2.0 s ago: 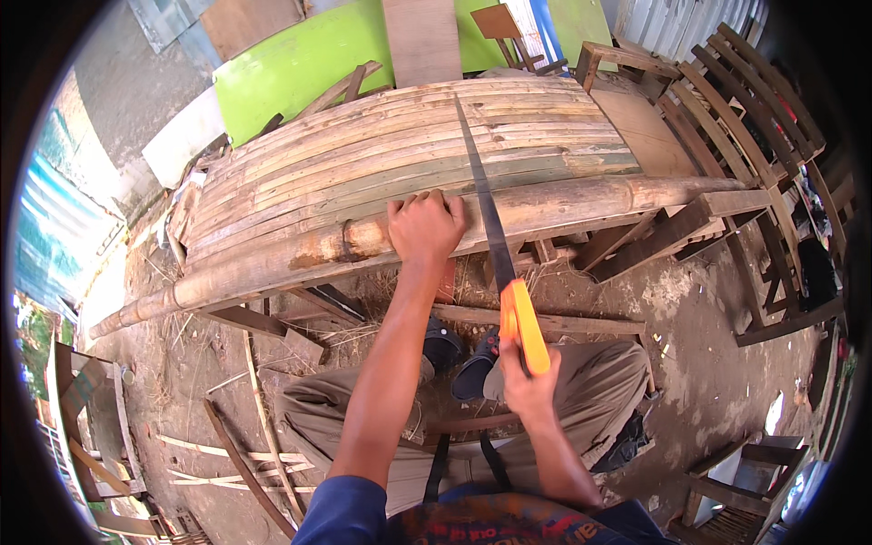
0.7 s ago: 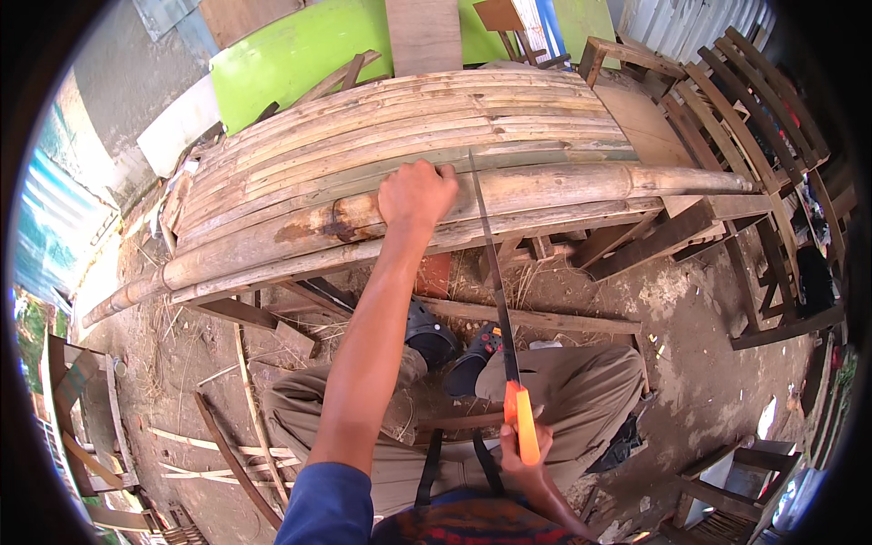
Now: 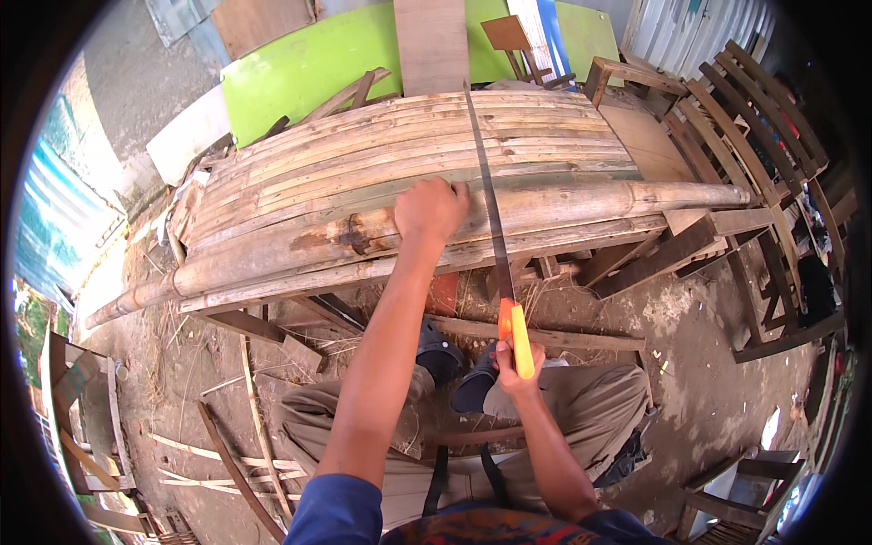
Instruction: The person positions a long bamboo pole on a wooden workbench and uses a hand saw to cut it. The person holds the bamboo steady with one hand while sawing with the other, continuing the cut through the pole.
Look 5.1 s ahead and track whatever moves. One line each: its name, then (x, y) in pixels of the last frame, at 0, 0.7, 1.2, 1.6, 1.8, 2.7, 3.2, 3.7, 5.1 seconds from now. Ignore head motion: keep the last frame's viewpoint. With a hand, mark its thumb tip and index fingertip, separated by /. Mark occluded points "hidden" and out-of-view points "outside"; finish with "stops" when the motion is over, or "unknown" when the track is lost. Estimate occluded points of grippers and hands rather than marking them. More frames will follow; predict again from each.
hand saw with orange handle: (501, 266) (509, 281) (513, 316) (519, 349) (500, 260) (516, 346) (507, 271) (508, 256) (497, 243)
right hand: (500, 343)/(502, 354) (510, 370)/(513, 380) (509, 407)/(516, 415) (518, 440)/(519, 442) (503, 359)/(507, 376) (514, 430)/(517, 436) (507, 355)/(513, 371) (510, 334)/(510, 348) (502, 332)/(503, 341)

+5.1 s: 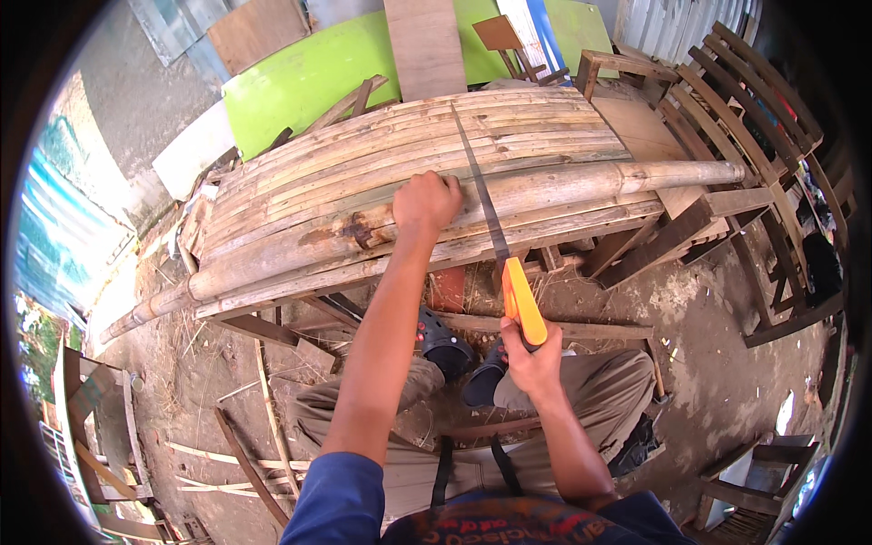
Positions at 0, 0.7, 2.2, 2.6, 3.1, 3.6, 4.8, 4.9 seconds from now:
hand saw with orange handle: (497, 238) (498, 247) (236, 358) (428, 165) (493, 221) (511, 258) (501, 238) (502, 276)
right hand: (506, 324)/(508, 333) (505, 322)/(508, 336) (290, 499)/(291, 450) (442, 243)/(446, 256) (495, 295)/(499, 306) (509, 345)/(515, 356) (495, 321)/(500, 331) (507, 363)/(511, 370)

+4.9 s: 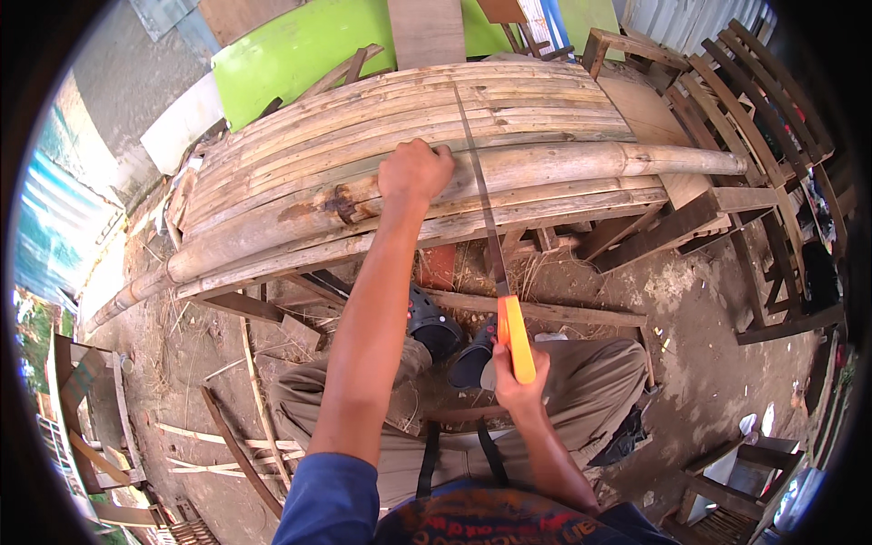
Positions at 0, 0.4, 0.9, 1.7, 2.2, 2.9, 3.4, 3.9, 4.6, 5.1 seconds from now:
hand saw with orange handle: (496, 256) (500, 216) (497, 220) (502, 226) (495, 224) (505, 253) (512, 253) (502, 245) (497, 175) (504, 232)
long bamboo pole: (373, 195) (373, 193) (371, 196) (377, 199) (379, 197) (382, 209) (381, 213) (384, 214) (381, 218) (379, 219)
left hand: (441, 149)/(423, 166) (442, 152)/(425, 170) (443, 145)/(420, 162) (449, 150)/(429, 173) (456, 149)/(433, 173) (455, 169)/(436, 172) (457, 170)/(440, 186) (455, 170)/(440, 188) (450, 172)/(439, 192) (453, 172)/(441, 197)
right hand: (497, 350)/(501, 357) (513, 301)/(512, 315) (498, 301)/(505, 302) (531, 329)/(545, 299) (491, 311)/(498, 309) (508, 338)/(515, 346) (515, 343)/(515, 350) (507, 334)/(510, 345) (506, 244)/(508, 262) (513, 331)/(516, 342)

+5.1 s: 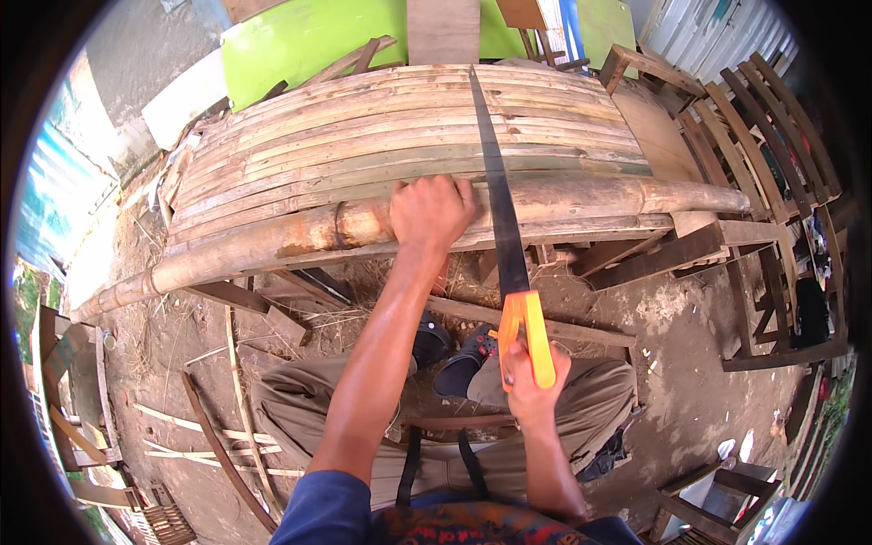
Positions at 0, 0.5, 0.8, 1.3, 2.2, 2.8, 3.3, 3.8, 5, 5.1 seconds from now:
hand saw with orange handle: (510, 248) (501, 201) (504, 333) (512, 292) (533, 352) (570, 336) (509, 273) (530, 349) (502, 194) (501, 218)
left hand: (462, 180)/(445, 204) (457, 179)/(441, 199) (458, 181)/(441, 201) (448, 162)/(426, 180) (438, 173)/(419, 176) (454, 169)/(422, 179) (465, 175)/(440, 189) (467, 178)/(448, 195) (455, 192)/(441, 202) (447, 186)/(433, 201)
right hand: (509, 351)/(510, 363) (500, 293)/(503, 305) (498, 429)/(503, 431) (518, 394)/(525, 401) (531, 428)/(537, 414) (547, 412)/(550, 391) (505, 370)/(504, 373) (529, 437)/(524, 449) (504, 280)/(505, 306) (498, 316)/(502, 335)

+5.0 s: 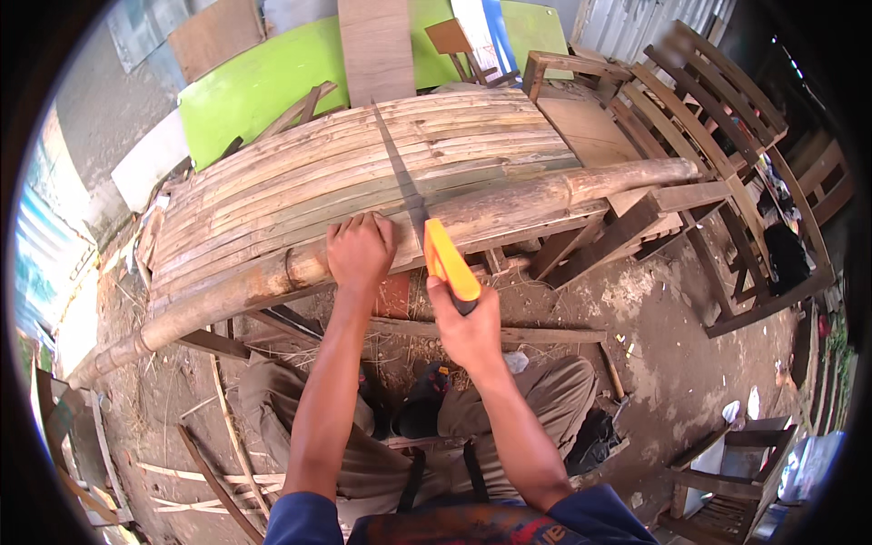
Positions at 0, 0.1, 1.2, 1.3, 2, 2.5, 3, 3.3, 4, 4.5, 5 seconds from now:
hand saw with orange handle: (417, 208) (419, 229) (428, 298) (434, 318) (442, 300) (441, 337) (454, 325) (466, 322) (545, 303) (511, 290) (513, 144)
long bamboo pole: (324, 260) (322, 253) (316, 253) (314, 258) (323, 253) (331, 245) (322, 233) (314, 242) (325, 255) stops
left hand: (382, 215)/(374, 227) (376, 211)/(368, 227) (370, 211)/(364, 226) (370, 213)/(364, 228) (383, 211)/(376, 222) (388, 202)/(379, 216) (377, 183)/(365, 202) (373, 191)/(361, 208) (423, 250)/(386, 206) (407, 206)/(386, 207) (414, 215)/(384, 208)
right hand: (431, 282)/(439, 306) (432, 315)/(441, 332) (442, 374)/(445, 369) (448, 403)/(451, 393) (454, 365)/(458, 374) (447, 419)/(454, 425) (467, 417)/(474, 422) (470, 433)/(479, 435) (523, 390)/(520, 400) (497, 373)/(498, 385) (480, 201)/(495, 186)

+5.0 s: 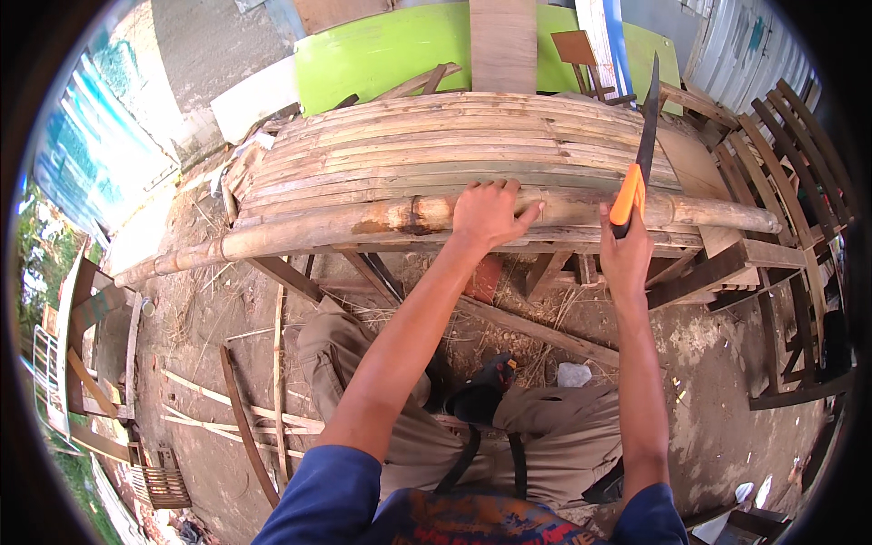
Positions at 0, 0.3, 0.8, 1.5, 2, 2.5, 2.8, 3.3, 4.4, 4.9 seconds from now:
hand saw with orange handle: (640, 163) (613, 141) (609, 145) (608, 141) (624, 145) (635, 194) (576, 274) (595, 277) (557, 308) (555, 306)
long bamboo pole: (447, 214) (447, 211) (437, 215) (443, 192) (451, 195) (439, 200) (440, 191) (460, 209) stops
left hand: (538, 206)/(509, 193) (539, 211)/(515, 187) (260, 230)/(252, 237) (305, 189)/(288, 201) (416, 161)/(401, 138) (523, 234)/(500, 182) (527, 222)/(493, 177) (551, 240)/(514, 195) (538, 186)/(512, 208) (533, 181)/(507, 202)
right hand: (603, 208)/(617, 198) (577, 199)/(598, 183) (582, 202)/(598, 186) (582, 196)/(600, 193) (582, 212)/(600, 199) (592, 258)/(592, 256) (550, 367)/(542, 359) (573, 391)/(560, 358) (556, 430)/(541, 404) (553, 415)/(537, 400)

